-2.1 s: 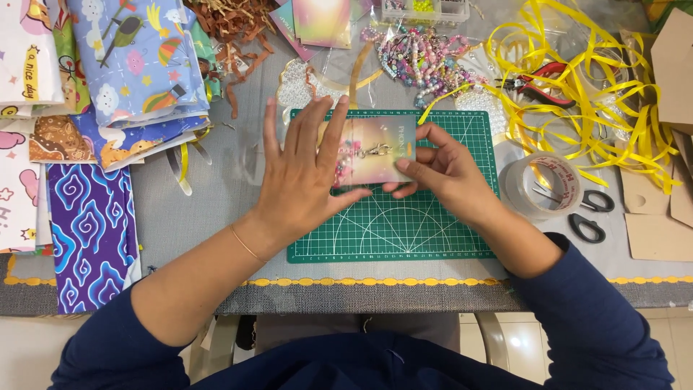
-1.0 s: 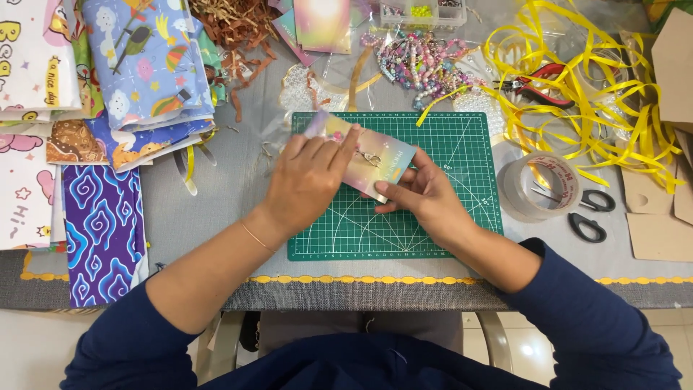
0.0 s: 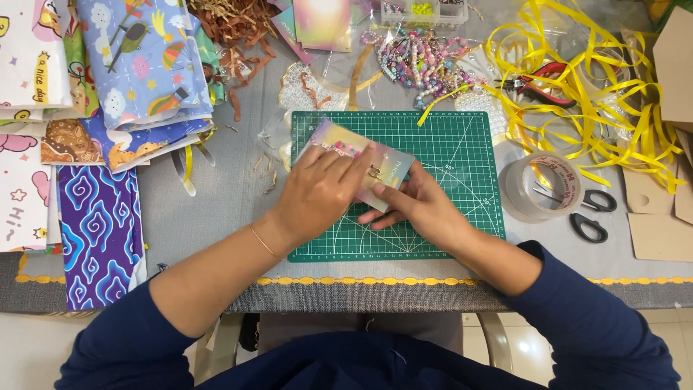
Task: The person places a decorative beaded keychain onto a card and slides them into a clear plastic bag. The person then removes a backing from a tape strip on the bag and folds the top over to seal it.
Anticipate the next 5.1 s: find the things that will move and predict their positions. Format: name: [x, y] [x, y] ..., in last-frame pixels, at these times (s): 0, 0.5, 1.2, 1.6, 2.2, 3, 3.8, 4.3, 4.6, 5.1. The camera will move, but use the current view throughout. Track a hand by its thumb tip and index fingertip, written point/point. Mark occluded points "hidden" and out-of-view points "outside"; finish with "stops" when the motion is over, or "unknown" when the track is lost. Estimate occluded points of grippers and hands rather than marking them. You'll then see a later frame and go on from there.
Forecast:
clear plastic bag with beaded keychain on card: [353, 164] [346, 161] [352, 168] [400, 215] [389, 211] [389, 210] [388, 198] [412, 197] [420, 202] [429, 195]
left hand: [362, 167]/[374, 149] [377, 185]/[389, 166] [389, 207]/[387, 199] [401, 224]/[400, 203] [371, 152]/[375, 145] [362, 159]/[376, 149] [376, 161]/[380, 149] [398, 225]/[416, 163] [412, 258]/[406, 155] [403, 226]/[428, 190]
right hand: [373, 187]/[374, 168] [373, 192]/[370, 191] [387, 188]/[385, 184] [432, 174]/[429, 178] [410, 157]/[404, 149] [422, 162]/[409, 160] [419, 162]/[414, 147] [421, 218]/[432, 221] [429, 265]/[425, 262] [398, 234]/[396, 233]

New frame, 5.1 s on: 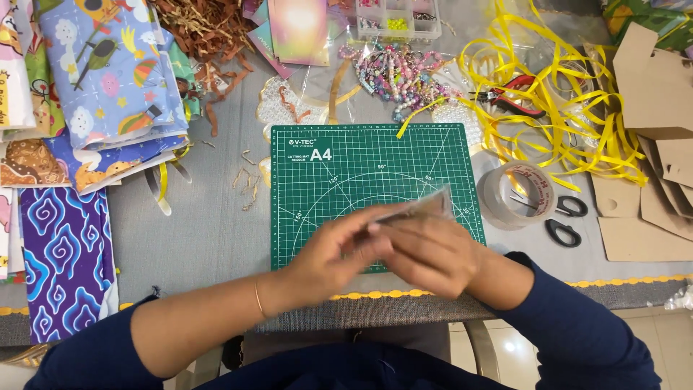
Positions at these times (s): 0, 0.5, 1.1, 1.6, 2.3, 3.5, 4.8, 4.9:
clear plastic bag with beaded keychain on card: [412, 210] [378, 220] [374, 207] [379, 200] [376, 209] stops
left hand: [387, 245]/[410, 207] [349, 166]/[367, 167] [372, 219]/[379, 156] [390, 276]/[412, 222] [387, 302]/[405, 250] [394, 297]/[345, 236] [397, 302]/[364, 245] [397, 301]/[363, 244]
right hand: [383, 252]/[381, 250] [393, 178]/[391, 159] [393, 163]/[400, 168] [390, 168]/[379, 158] [369, 202]/[349, 165] [402, 295]/[437, 248] [406, 296]/[448, 253] [405, 297]/[448, 254]

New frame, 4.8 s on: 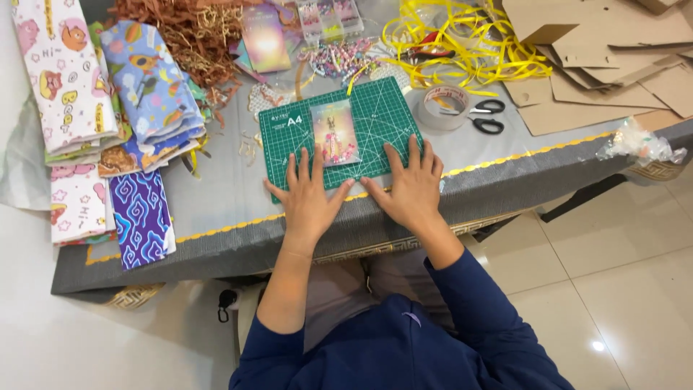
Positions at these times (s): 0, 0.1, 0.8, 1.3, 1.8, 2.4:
left hand: [352, 181]/[321, 148] [352, 181]/[320, 148] [345, 181]/[311, 142] [318, 187]/[298, 142] [427, 194]/[427, 176] [475, 253]/[488, 240]
right hand: [362, 182]/[387, 147] [362, 182]/[386, 147] [361, 179]/[383, 145] [406, 122]/[417, 95] [413, 51]/[421, 29] outside

